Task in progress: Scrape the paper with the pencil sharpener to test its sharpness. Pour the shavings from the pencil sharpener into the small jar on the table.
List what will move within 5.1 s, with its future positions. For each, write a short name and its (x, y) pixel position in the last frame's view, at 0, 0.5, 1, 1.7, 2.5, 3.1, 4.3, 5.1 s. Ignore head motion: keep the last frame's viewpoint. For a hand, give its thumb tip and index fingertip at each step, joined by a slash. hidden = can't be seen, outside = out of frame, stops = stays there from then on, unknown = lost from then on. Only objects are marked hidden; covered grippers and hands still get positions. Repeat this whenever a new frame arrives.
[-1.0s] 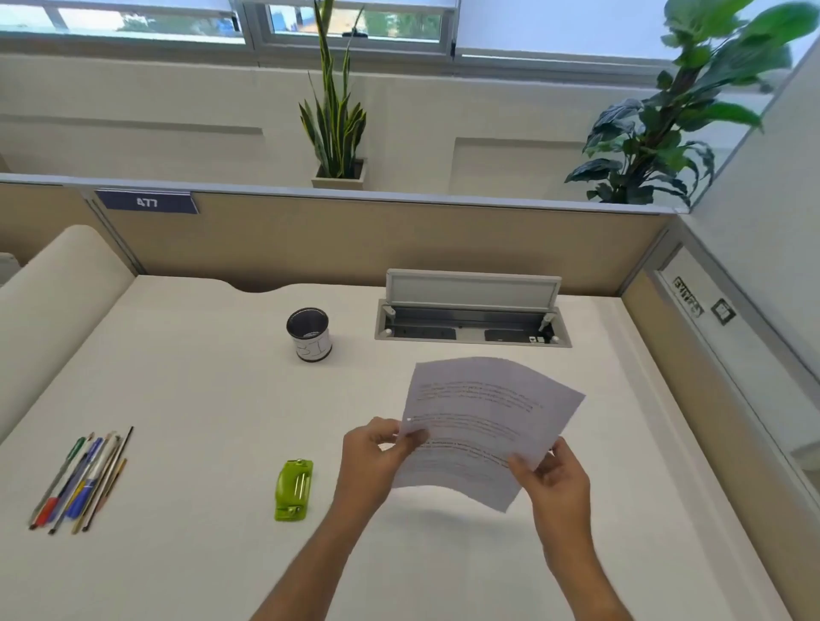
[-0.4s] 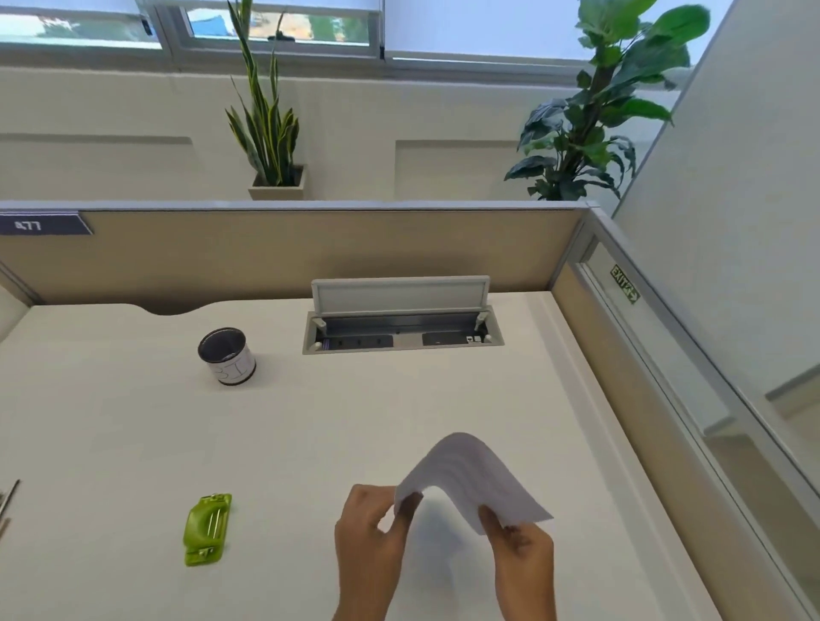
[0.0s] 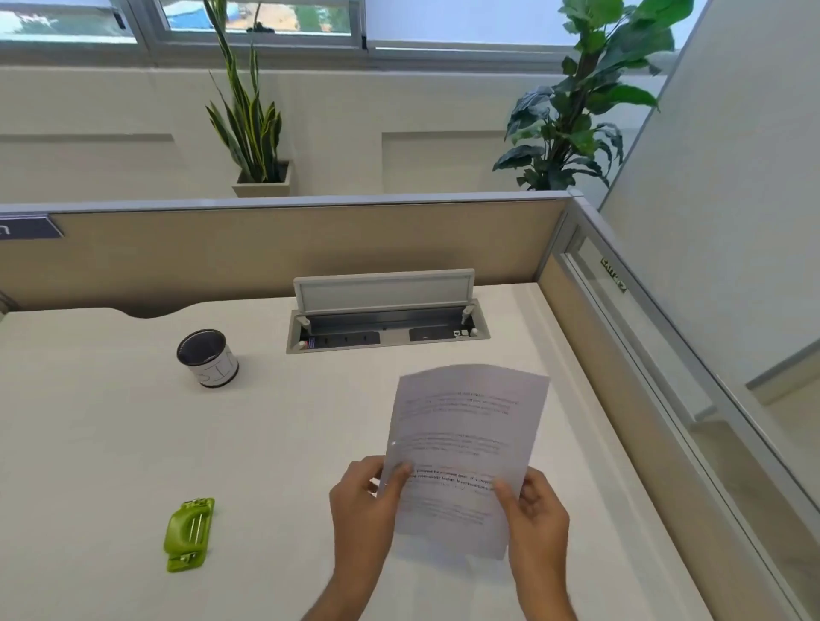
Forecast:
printed paper sheet: (461, 455) (486, 469) (497, 483) stops
green hole punch (sharpener): (188, 534) (188, 534) (188, 534) (188, 534) (188, 534) (182, 535) (165, 526) (121, 551)
left hand: (406, 460)/(405, 467) (434, 458)/(442, 467) (448, 478)/(445, 482) (447, 485)/(436, 490) (241, 528)/(239, 522) (163, 545)/(171, 504) (159, 562)/(169, 493) (114, 591)/(133, 508)
right hand: (497, 480)/(500, 472) (541, 470)/(533, 459) (547, 480)/(551, 474) (542, 489)/(547, 485) (334, 552)/(324, 549) (213, 558)/(205, 548) (206, 550)/(206, 524) (163, 562)/(193, 501)

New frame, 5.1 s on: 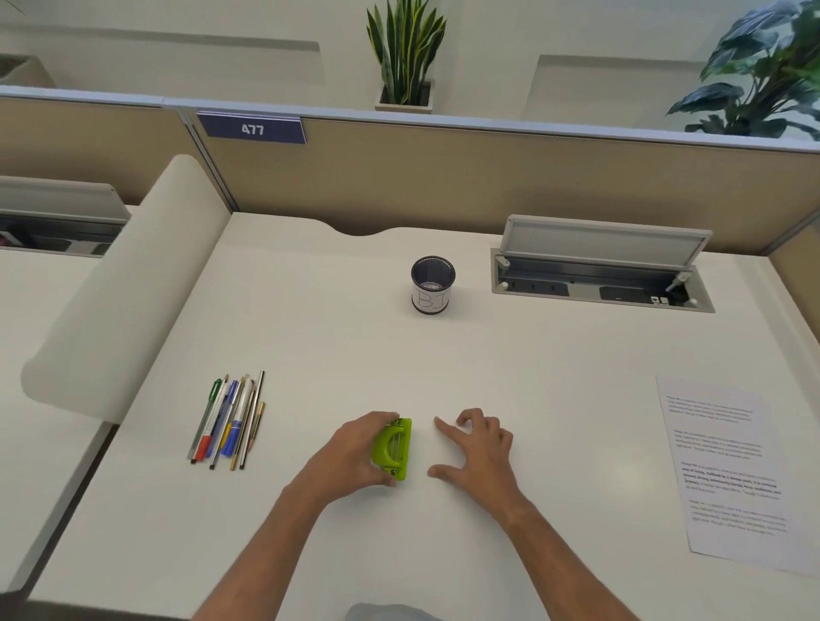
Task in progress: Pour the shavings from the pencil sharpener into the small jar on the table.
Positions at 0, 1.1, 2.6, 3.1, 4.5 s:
left hand: (399, 481)/(397, 414) (409, 466)/(398, 424) (388, 443)/(390, 414) (421, 362)/(421, 355) (421, 362)/(418, 342)
right hand: (427, 466)/(437, 418) (437, 446)/(442, 445) (442, 441)/(445, 446) (432, 352)/(437, 358) (435, 271)/(435, 270)

